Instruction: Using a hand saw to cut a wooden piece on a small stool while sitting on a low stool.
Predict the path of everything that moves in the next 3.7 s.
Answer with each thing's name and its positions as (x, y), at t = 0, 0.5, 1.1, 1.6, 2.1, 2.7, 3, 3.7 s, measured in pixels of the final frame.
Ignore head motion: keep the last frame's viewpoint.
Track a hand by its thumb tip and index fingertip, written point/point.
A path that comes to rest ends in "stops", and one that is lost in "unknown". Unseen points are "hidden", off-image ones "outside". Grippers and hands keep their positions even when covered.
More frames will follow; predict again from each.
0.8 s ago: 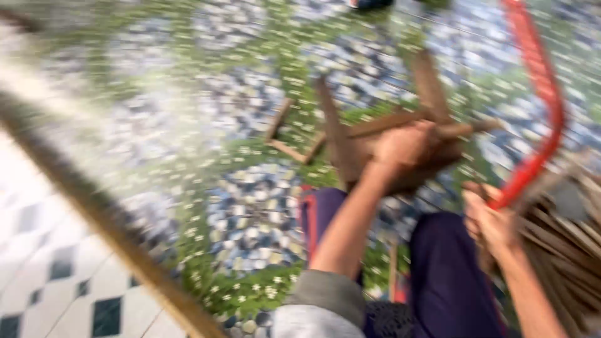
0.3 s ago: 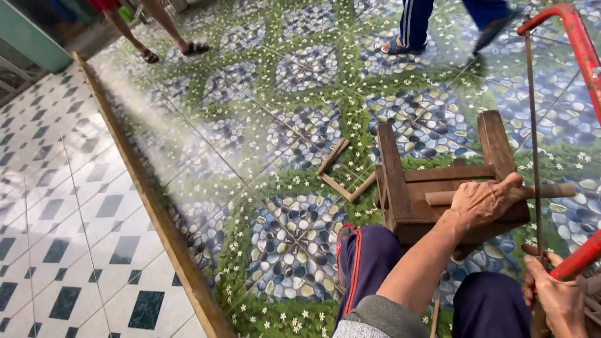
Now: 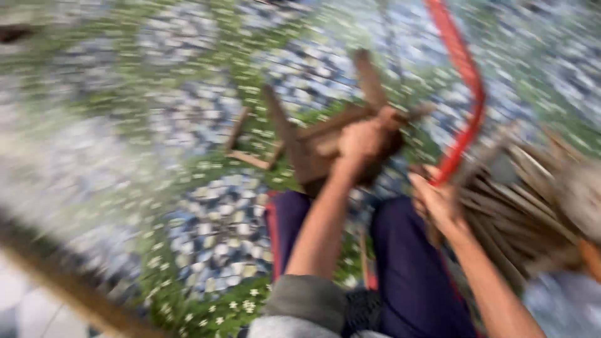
red bow saw: (475, 94) (480, 103) (477, 103) (477, 112) (492, 125) (492, 129) (487, 116) (469, 118)
left hand: (389, 132)/(381, 137) (391, 129)/(390, 120) (394, 128)/(392, 119) (394, 135)/(393, 122) (394, 132)/(393, 122) (394, 129)/(387, 123) stops
right hand: (413, 176)/(420, 170) (422, 176)/(420, 172) (420, 174)/(417, 171) (420, 179)/(418, 176) (430, 198)/(427, 196) (430, 198)/(428, 201) (428, 188)/(424, 189) (416, 180)/(415, 183)

